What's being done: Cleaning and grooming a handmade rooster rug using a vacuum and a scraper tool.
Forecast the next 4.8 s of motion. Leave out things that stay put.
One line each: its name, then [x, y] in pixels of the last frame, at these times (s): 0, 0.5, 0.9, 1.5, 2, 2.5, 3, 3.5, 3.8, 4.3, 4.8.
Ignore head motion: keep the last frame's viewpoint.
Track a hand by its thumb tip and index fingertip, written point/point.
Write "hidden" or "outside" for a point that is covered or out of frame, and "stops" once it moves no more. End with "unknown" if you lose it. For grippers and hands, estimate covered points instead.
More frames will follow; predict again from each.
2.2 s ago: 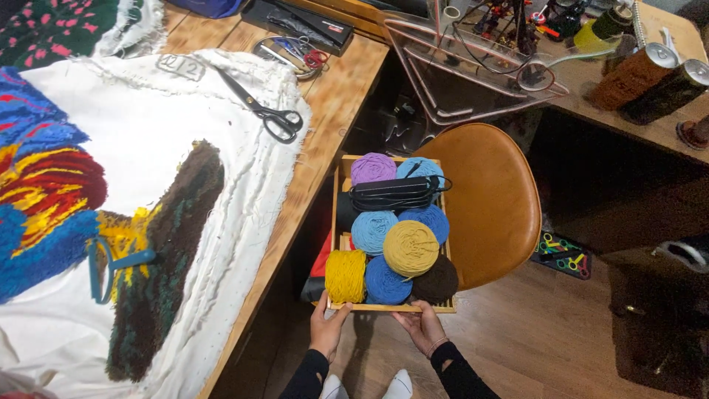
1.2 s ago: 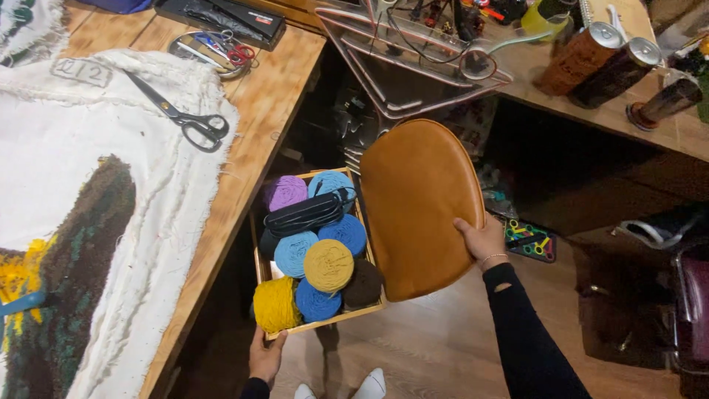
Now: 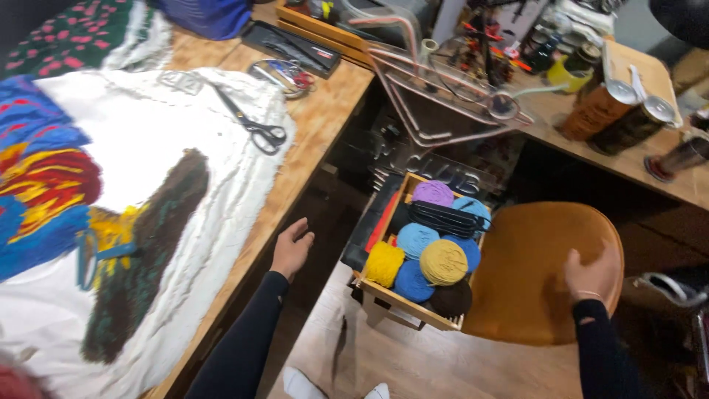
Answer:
brown leather chair: [543, 272] [451, 188] hidden hidden hidden hidden hidden hidden hidden hidden hidden
rooster rug on white cloth: [116, 205] [116, 205] [116, 205] [116, 205] [95, 204] [103, 186] [94, 202] [97, 214] [131, 213] [133, 212] [122, 213]
left hand: [312, 235]/[305, 220] [72, 327]/[83, 329] outside outside outside [159, 360]/[150, 379] outside [93, 372]/[51, 397] [193, 336]/[186, 334] [200, 344]/[203, 343] [170, 297]/[143, 284]
right hand: [574, 253]/[604, 243] [261, 221]/[260, 209] [137, 270]/[133, 259] [107, 267]/[106, 257] [114, 270]/[106, 262] [51, 291]/[43, 292] outside [100, 206]/[102, 200] [246, 255]/[232, 243] [272, 249]/[270, 246] [183, 262]/[155, 248]

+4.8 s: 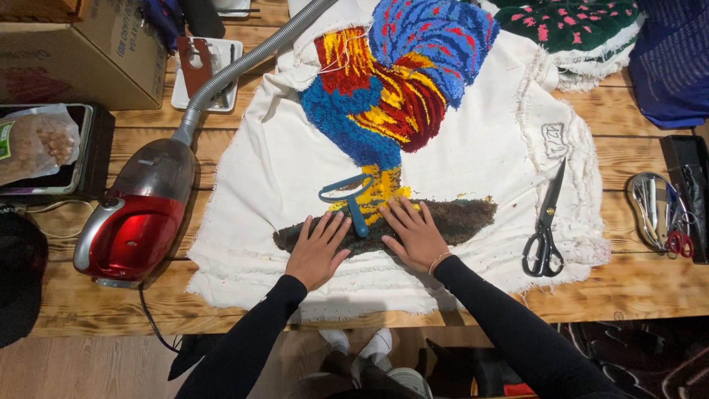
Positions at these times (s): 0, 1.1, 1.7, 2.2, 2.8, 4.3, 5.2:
blue scraper tool: [351, 199] [351, 195] [376, 210] [382, 208] [434, 192] [426, 197] [405, 220]
left hand: [350, 251]/[347, 220] [345, 245]/[345, 226] [348, 248]/[346, 221] [347, 248]/[344, 221] [345, 248]/[342, 221] [348, 250]/[322, 213] [345, 251]/[324, 213]
right hand: [384, 239]/[383, 206] [341, 219]/[357, 200] [398, 216]/[387, 205] [406, 211]/[393, 200] [452, 198]/[441, 188] [445, 205]/[433, 194] [425, 225]/[418, 217]

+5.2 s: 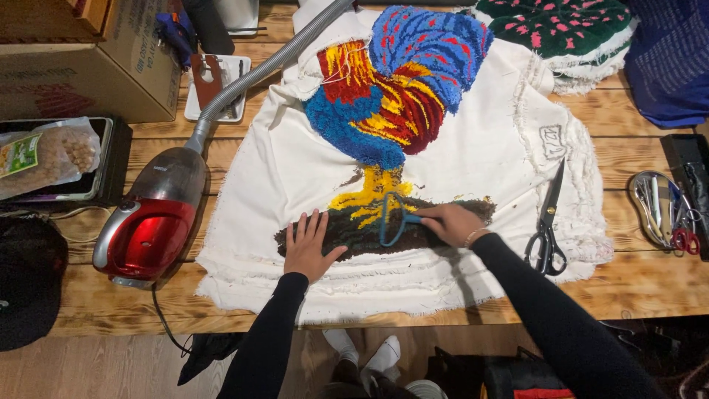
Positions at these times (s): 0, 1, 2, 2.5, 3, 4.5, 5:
blue scraper tool: [403, 218] [366, 222] [363, 230] [359, 230] [352, 231] [330, 239] [343, 235]
left hand: [345, 249]/[325, 213] [346, 251]/[326, 214] [322, 242]/[325, 217] [325, 247]/[326, 220] [326, 248]/[327, 220] [299, 284]/[269, 221] [297, 282]/[267, 222]
right hand: [423, 223]/[417, 215] [388, 224]/[380, 216] [384, 235]/[378, 225] [383, 231]/[381, 224] [372, 233]/[367, 224] [348, 240]/[343, 231] [362, 236]/[355, 227]

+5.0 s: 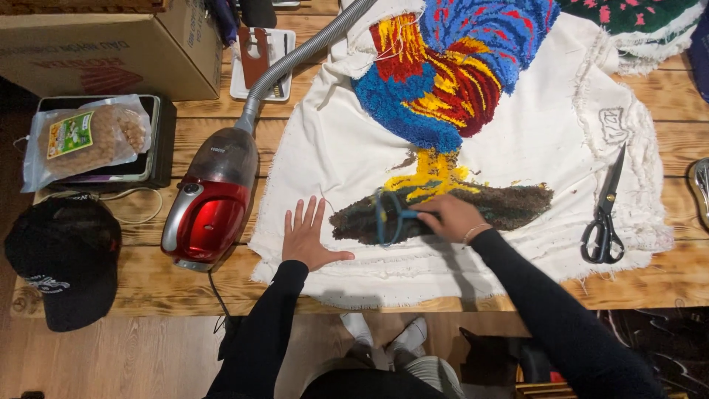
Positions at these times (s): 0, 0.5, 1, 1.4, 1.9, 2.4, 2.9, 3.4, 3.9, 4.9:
blue scraper tool: [399, 216] [393, 221] [466, 208] [535, 215] [529, 207] [484, 204] [455, 218] [431, 222] [403, 217] [450, 197]
left hand: [351, 261]/[319, 200] [351, 260]/[321, 199] [371, 248]/[337, 193] [416, 245]/[409, 204] [417, 247]/[407, 203] [414, 241]/[407, 206] [401, 230]/[406, 209] [396, 227]/[396, 204] [393, 229]/[366, 195] [398, 235]/[367, 195]
right hand: [420, 217]/[411, 209] [420, 228]/[414, 216] [490, 218]/[484, 207] [553, 223]/[547, 214] [553, 217]/[546, 208] [506, 211]/[498, 203] [468, 235]/[466, 219] [436, 239]/[442, 230] [393, 227]/[399, 247] [426, 200]/[417, 214]

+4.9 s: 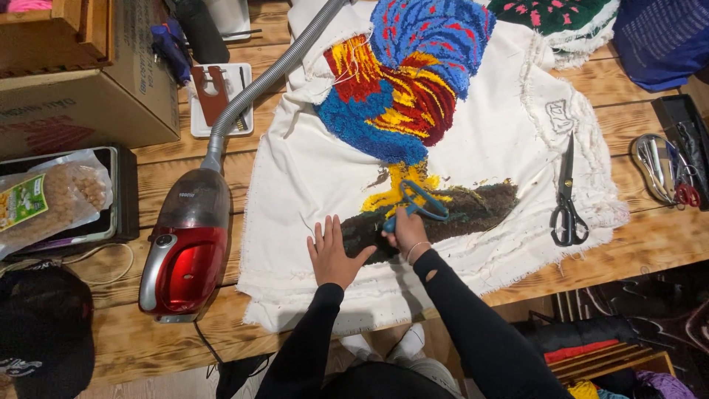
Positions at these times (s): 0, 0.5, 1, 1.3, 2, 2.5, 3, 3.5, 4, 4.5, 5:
blue scraper tool: [414, 206] [409, 203] [385, 221] [414, 194] [394, 218] [425, 204] [445, 190] [446, 182] [446, 183] stops
left hand: [371, 251]/[335, 217] [375, 252]/[336, 218] [367, 251]/[335, 215] [376, 250]/[335, 217] [376, 247]/[337, 214] [393, 207]/[383, 186] [424, 173]/[421, 166] [425, 161]/[423, 157] [427, 149]/[425, 149] [438, 155]/[436, 154] [428, 149]/[423, 153]
right hand: [393, 212]/[386, 228] [392, 208]/[387, 223] [379, 228]/[377, 243] [403, 204]/[401, 217] [393, 232]/[391, 249] [439, 215]/[421, 223] [460, 200]/[439, 212] [461, 190]/[446, 206] [464, 189]/[451, 207] stops

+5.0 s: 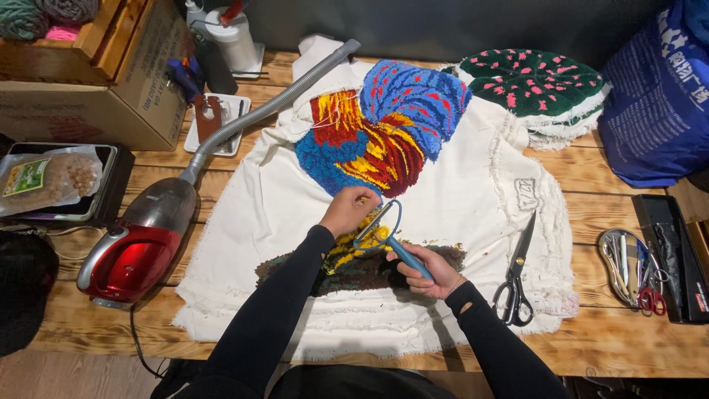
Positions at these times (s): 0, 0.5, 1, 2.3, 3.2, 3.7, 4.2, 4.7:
red handheld vacuum with hose: [141, 242] [141, 242] [141, 242] [145, 244] [180, 285] [190, 278] stops
blue scraper tool: [389, 236] [477, 187] [468, 196] stops
left hand: [378, 200]/[376, 203] [350, 214]/[355, 202] [329, 197]/[331, 193] [130, 219]/[113, 253] [167, 259]/[145, 268] [174, 268]/[170, 255] [172, 271]/[161, 260] [204, 260]/[184, 251]
right hand: [408, 244]/[390, 259] [476, 199]/[478, 204] [430, 192]/[447, 180] [260, 160]/[269, 174] [426, 184]/[431, 186] [367, 261]/[369, 257] [361, 261]/[362, 269] [350, 247]/[352, 253]

